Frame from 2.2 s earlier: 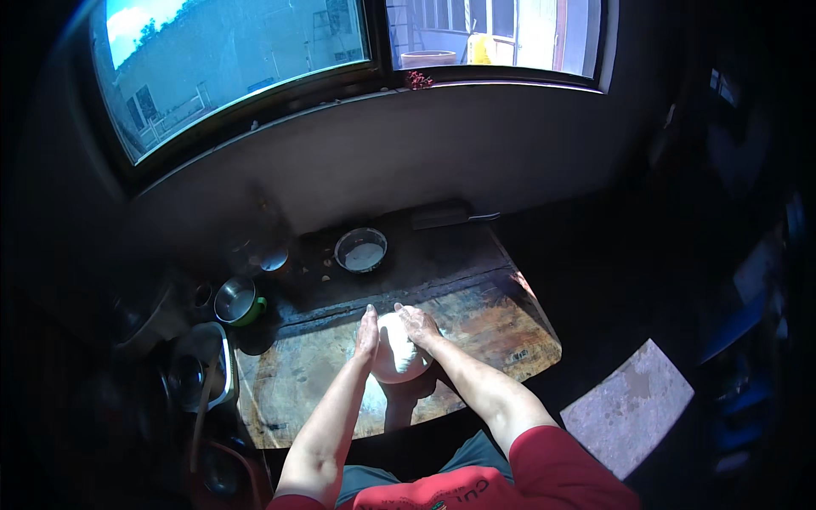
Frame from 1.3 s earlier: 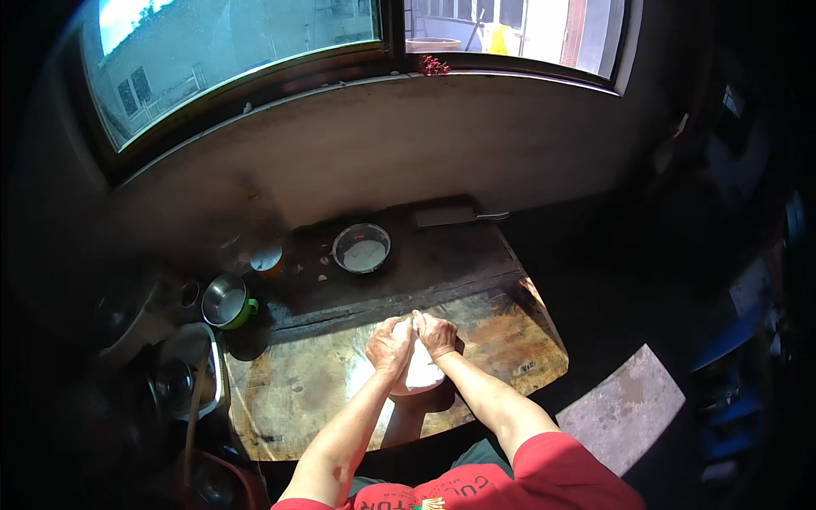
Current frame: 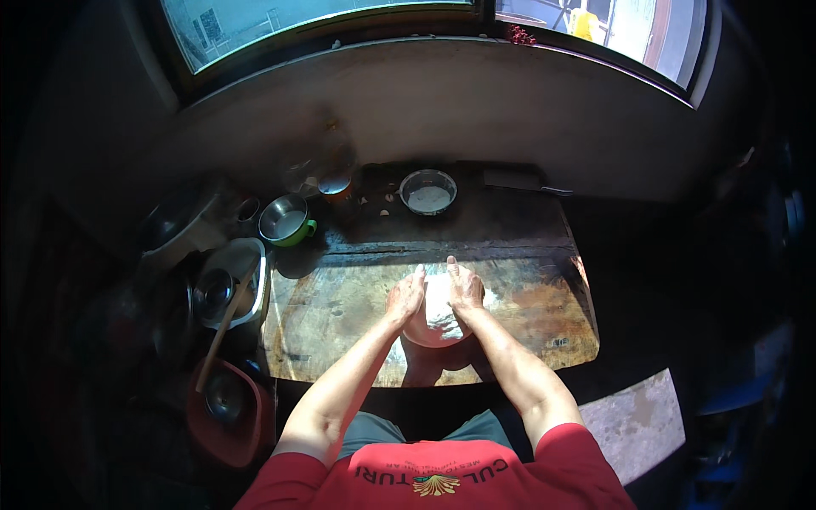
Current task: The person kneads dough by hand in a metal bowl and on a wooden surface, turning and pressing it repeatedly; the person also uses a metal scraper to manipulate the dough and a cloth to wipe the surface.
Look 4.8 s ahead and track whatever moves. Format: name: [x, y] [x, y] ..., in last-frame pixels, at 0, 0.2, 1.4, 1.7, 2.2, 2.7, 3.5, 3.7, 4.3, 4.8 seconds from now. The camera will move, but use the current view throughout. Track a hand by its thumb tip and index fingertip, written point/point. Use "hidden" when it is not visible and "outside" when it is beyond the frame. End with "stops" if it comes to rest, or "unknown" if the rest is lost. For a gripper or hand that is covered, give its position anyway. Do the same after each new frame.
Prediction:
white dough ball: [437, 312] [421, 354] [413, 327] [413, 352] [412, 313] [407, 354] [431, 312] [429, 314] [449, 355] [436, 311]
left hand: [420, 267]/[420, 280] [423, 317]/[415, 312] [411, 296]/[409, 285] [408, 332]/[394, 306] [415, 255]/[410, 265] [392, 333]/[391, 321] [429, 261]/[427, 266] [406, 265]/[418, 272] [455, 348]/[445, 327] [431, 272]/[431, 269]
right hand: [448, 258]/[448, 276] [433, 311]/[425, 308] [430, 297]/[442, 292] [400, 315]/[413, 304] [416, 263]/[422, 273] [390, 315]/[400, 316] [439, 267]/[442, 264] [430, 249]/[426, 274] [459, 328]/[463, 320] [445, 267]/[450, 274]

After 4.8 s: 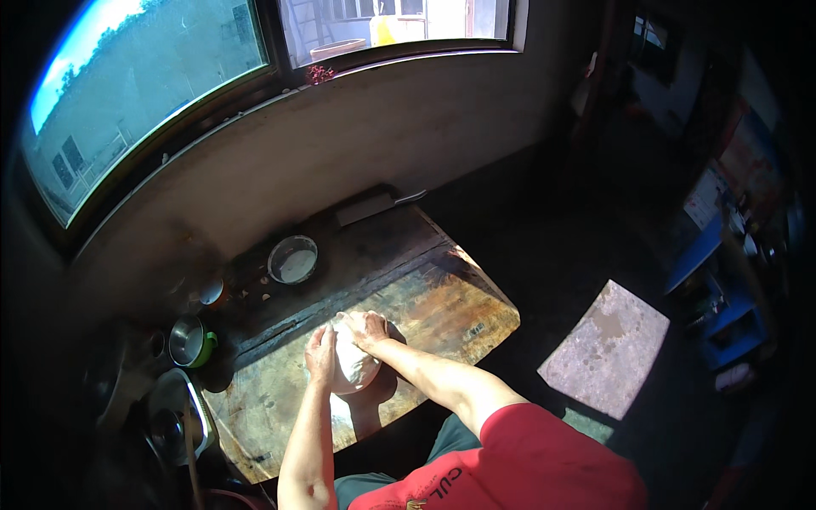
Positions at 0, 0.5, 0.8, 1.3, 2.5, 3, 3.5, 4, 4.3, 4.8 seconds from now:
white dough ball: [353, 360] [362, 408] [364, 383] [338, 395] [358, 406] [344, 383] [341, 347] [341, 408] [334, 401] [331, 358]
left hand: [329, 328]/[330, 325] [356, 413]/[337, 397] [357, 362]/[345, 352] [302, 391]/[302, 389] [367, 396]/[354, 381] [381, 357]/[364, 349] [376, 297]/[355, 283] [363, 378]/[347, 365] [366, 394]/[354, 376] [366, 330]/[354, 329]
right hand: [339, 317]/[349, 321] [352, 397]/[355, 376] [363, 350]/[369, 346] [307, 352]/[322, 369] [368, 370]/[358, 382] [392, 372]/[386, 372] [373, 342]/[370, 347] [369, 393]/[371, 399] [367, 395]/[367, 381] [373, 360]/[377, 347]

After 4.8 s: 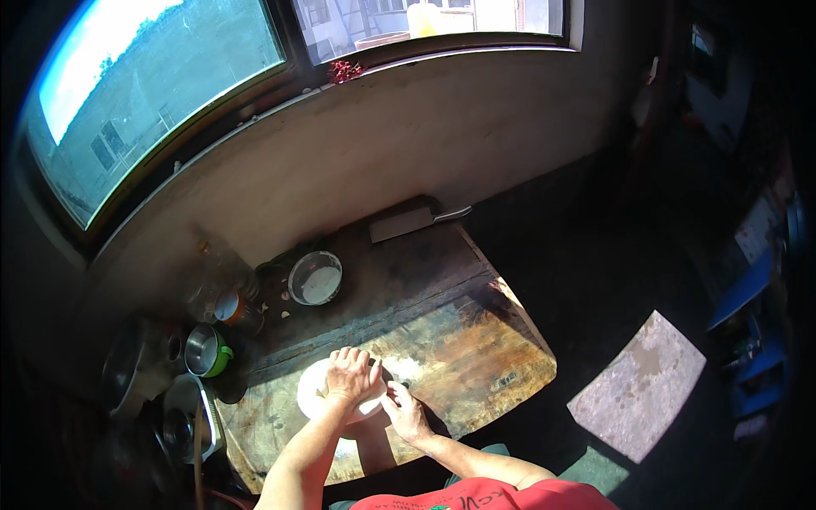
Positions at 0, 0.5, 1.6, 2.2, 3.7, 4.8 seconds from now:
white dough ball: [338, 390] [348, 393] [327, 363] [356, 435] [370, 421] [365, 440]
left hand: [379, 364]/[366, 361] [378, 367]/[363, 359] [360, 336]/[344, 340] [341, 430]/[326, 412] [368, 405]/[349, 389] [363, 444]/[350, 430]
right hand: [382, 398]/[389, 382] [382, 368]/[376, 372] [383, 385]/[383, 377] [351, 408]/[357, 388] [364, 385]/[369, 378] [362, 423]/[367, 410]

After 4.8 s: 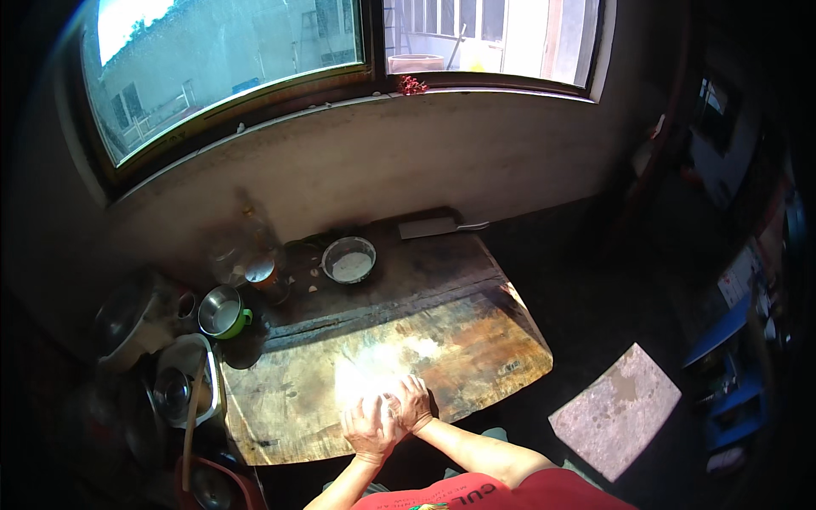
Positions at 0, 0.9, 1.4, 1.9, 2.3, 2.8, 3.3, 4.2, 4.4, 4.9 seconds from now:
white dough ball: [386, 409] [360, 410] [385, 397] [367, 383] [375, 421] [356, 375] [359, 424] [343, 359] [347, 357] [333, 417]
left hand: [387, 411]/[377, 397] [327, 398]/[334, 398] [392, 385]/[379, 370] [335, 356]/[335, 349] [372, 426]/[351, 409] [338, 346]/[336, 343] [363, 411]/[350, 400] [388, 325]/[372, 322] [393, 320]/[372, 306] [373, 425]/[363, 413]
right hand: [384, 394]/[389, 383] [340, 378]/[355, 388] [389, 365]/[394, 358] [362, 320]/[364, 345] [376, 405]/[379, 392] [362, 347]/[369, 348] [366, 400]/[357, 406] [413, 391]/[407, 390] [414, 388]/[409, 387] [380, 419]/[366, 418]

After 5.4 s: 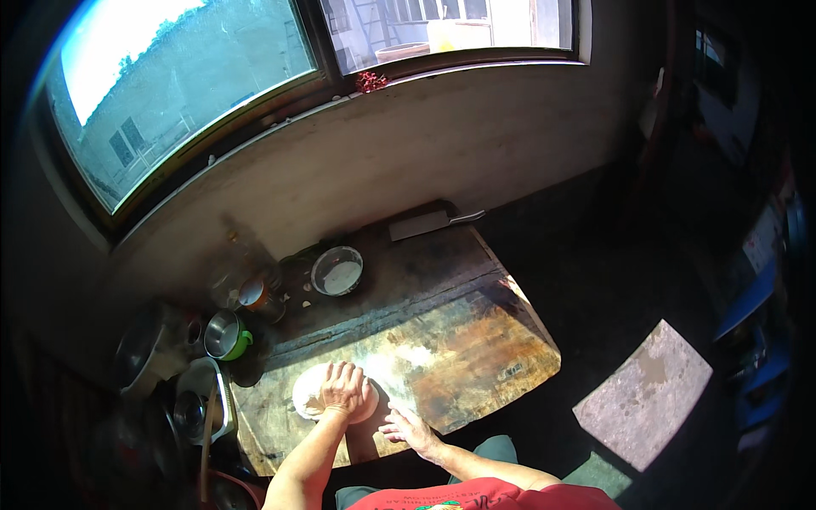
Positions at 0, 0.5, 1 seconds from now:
white dough ball: [331, 394] [335, 360] [350, 407]
left hand: [366, 382]/[359, 373] [368, 325]/[353, 327] [354, 399]/[353, 372]

